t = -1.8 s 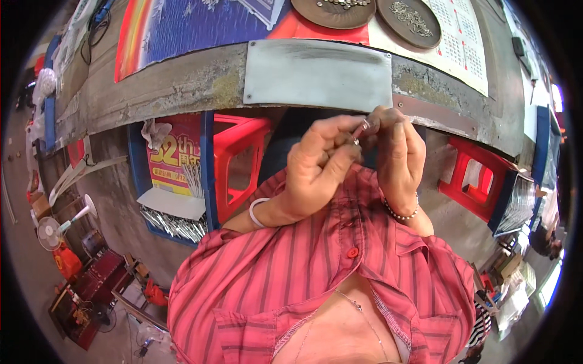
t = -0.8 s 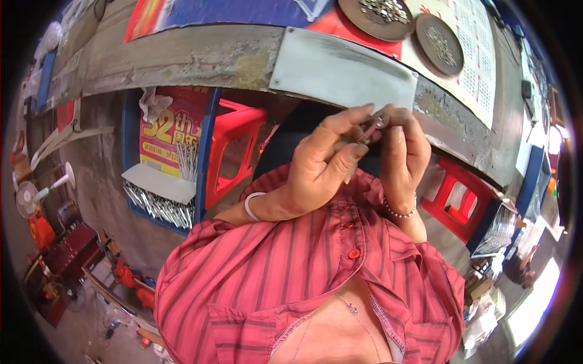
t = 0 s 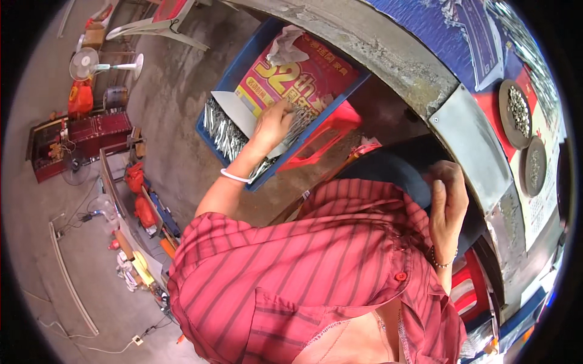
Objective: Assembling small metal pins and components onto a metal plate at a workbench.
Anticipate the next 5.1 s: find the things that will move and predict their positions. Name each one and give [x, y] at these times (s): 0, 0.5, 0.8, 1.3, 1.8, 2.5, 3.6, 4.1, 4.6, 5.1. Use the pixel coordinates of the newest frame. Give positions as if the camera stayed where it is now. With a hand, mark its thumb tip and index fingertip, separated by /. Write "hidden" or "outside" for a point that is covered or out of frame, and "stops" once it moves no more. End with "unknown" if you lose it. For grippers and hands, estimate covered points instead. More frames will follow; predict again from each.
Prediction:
slim metal rod assembly: hidden hidden hidden hidden [551, 120] [466, 201] [483, 206] [484, 209] [473, 236] [475, 241]
left hand: [290, 112]/[288, 107] [379, 84]/[384, 78] [529, 91]/[530, 90] [536, 102]/[536, 97] [545, 114]/[547, 114] [458, 212]/[469, 197] [482, 209]/[484, 208] [480, 211]/[482, 206] [470, 234]/[473, 230] [464, 237]/[470, 227]
right hand: [436, 179]/[436, 176] [473, 209]/[477, 207] [500, 232]/[500, 230] [492, 225]/[499, 228] [493, 222]/[499, 224] [530, 175]/[535, 176] [548, 172]/[544, 172] [529, 217]/[528, 217] [495, 237]/[494, 229] [486, 236]/[487, 227]

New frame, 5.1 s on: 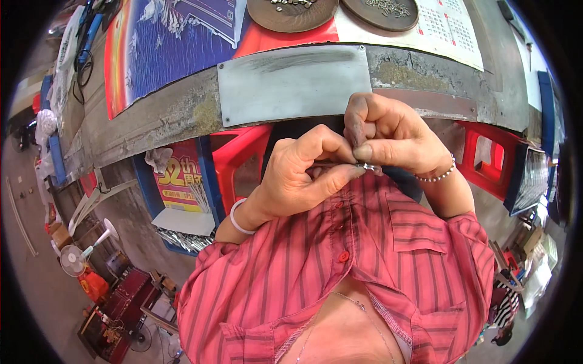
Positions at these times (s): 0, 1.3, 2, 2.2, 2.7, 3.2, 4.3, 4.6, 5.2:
slim metal rod assembly: [363, 166] [347, 158] [337, 153] [336, 157] [301, 127] [271, 104] [317, 99] [351, 105] [375, 120]
left hand: [353, 171]/[345, 159] [341, 165]/[329, 156] [333, 161]/[321, 152] [331, 163]/[317, 156] [314, 160]/[302, 149] [265, 115]/[263, 100] [310, 116]/[315, 87] [341, 131]/[347, 101] [362, 141]/[374, 121]
right hand: [362, 153]/[357, 140] [335, 150]/[340, 127] [330, 150]/[331, 122] [329, 157]/[327, 131] [326, 161]/[315, 142] [303, 16]/[303, 7] [329, 119]/[338, 109] [351, 118]/[365, 113] [375, 128]/[378, 121]

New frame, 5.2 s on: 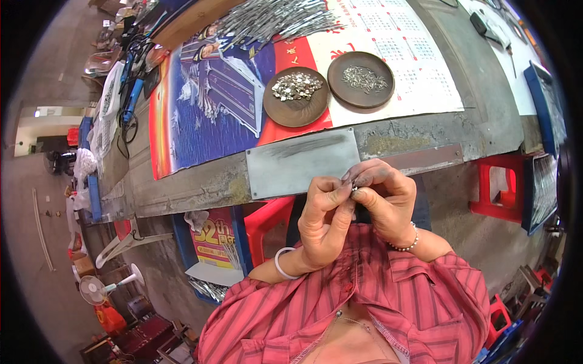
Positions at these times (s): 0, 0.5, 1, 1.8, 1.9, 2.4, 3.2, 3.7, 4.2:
slim metal rod assembly: [353, 188] [342, 195] [333, 227] [324, 234] [324, 231] [325, 214] [326, 190] [326, 178] [330, 174]
left hand: [348, 204]/[350, 190] [341, 213]/[338, 197] [333, 245]/[329, 234] [324, 250]/[317, 241] [324, 254]/[318, 246] [322, 259]/[319, 258] [323, 208]/[318, 198] [326, 196]/[320, 182] [332, 195]/[324, 179]
right hand: [353, 194]/[355, 188] [340, 202]/[346, 194] [322, 236]/[335, 229] [313, 247]/[326, 234] [318, 237]/[330, 223] [345, 206]/[322, 191] [329, 192]/[335, 189] [334, 161]/[342, 170] [323, 183]/[343, 186]

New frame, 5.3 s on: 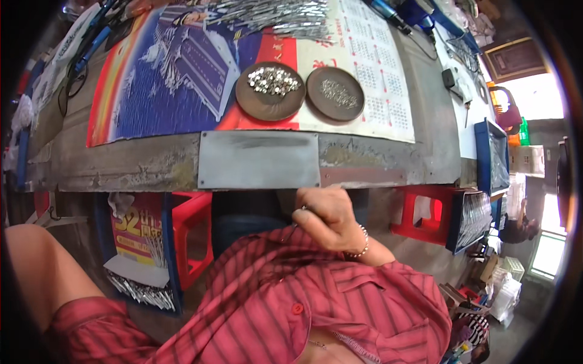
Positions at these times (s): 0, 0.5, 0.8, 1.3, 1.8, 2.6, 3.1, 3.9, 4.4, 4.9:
slim metal rod assembly: [303, 209] [289, 223] [286, 214] [315, 179] [323, 170] [272, 159] [296, 145] [274, 147] [286, 168] [298, 174]
right hand: [294, 213]/[312, 215] [279, 232]/[304, 229] [280, 220]/[306, 218] [316, 173]/[325, 185] [336, 145]/[326, 167] [359, 150]/[365, 143] [350, 153]/[353, 153] [341, 156]/[346, 157] [285, 173]/[296, 164] [287, 177]/[298, 177]

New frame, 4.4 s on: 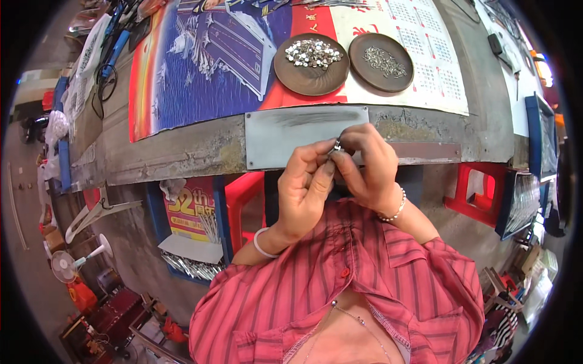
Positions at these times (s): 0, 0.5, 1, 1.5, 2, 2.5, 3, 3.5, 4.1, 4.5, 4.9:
slim metal rod assembly: [335, 147] [348, 153] [341, 151] [343, 166] [329, 164] [332, 166] [316, 188] [203, 220] hidden hidden hidden
crumpled white rag: [172, 188] [172, 188] [172, 188] [172, 188] [172, 188] [172, 188] [172, 188] [172, 188] [170, 182] [168, 176] [164, 180]
left hand: [330, 166]/[331, 141] [339, 177]/[338, 154] [336, 172]/[333, 142] [335, 182]/[339, 154] [327, 181]/[324, 153] [325, 185]/[326, 155] [306, 201]/[302, 176] [201, 221]/[198, 216] [181, 189]/[170, 185] [181, 165]/[178, 160] [165, 184]/[166, 176]
right hand: [335, 153]/[345, 143] [337, 157]/[349, 157] [339, 164]/[346, 156] [339, 166]/[346, 161] [338, 170]/[340, 169] [339, 158]/[336, 160] [333, 164]/[323, 164] [283, 203]/[291, 187] [295, 192]/[300, 182] [297, 195]/[299, 186] [299, 198]/[299, 190]

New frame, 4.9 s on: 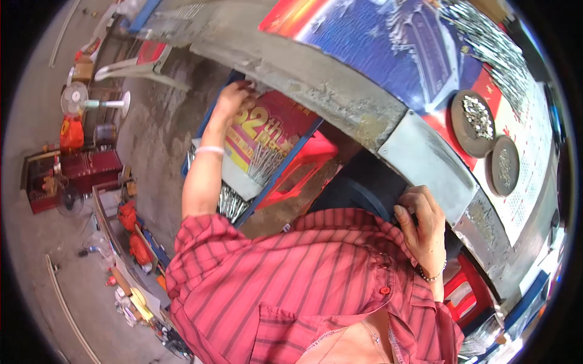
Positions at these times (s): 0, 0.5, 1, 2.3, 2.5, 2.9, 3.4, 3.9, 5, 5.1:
slim metal rod assembly: hidden hidden hidden [468, 208] [461, 215] [444, 204] [432, 201] [431, 202] [428, 207] [428, 208]
left hand: [247, 91]/[252, 86] [317, 72]/[329, 61] [493, 78]/[497, 76] [446, 206]/[451, 195] [447, 217]/[466, 195] [435, 214]/[448, 200] [426, 210]/[437, 196] [425, 214]/[437, 200] [420, 216]/[430, 204] [420, 217]/[430, 205]
right hand: [398, 209]/[404, 204] [439, 218]/[446, 215] [483, 237]/[485, 239] [475, 213]/[480, 202] [456, 220]/[461, 212] [532, 194]/[528, 185] [521, 161]/[516, 150] [521, 169]/[516, 159] [514, 153]/[509, 144] [518, 156]/[513, 146]

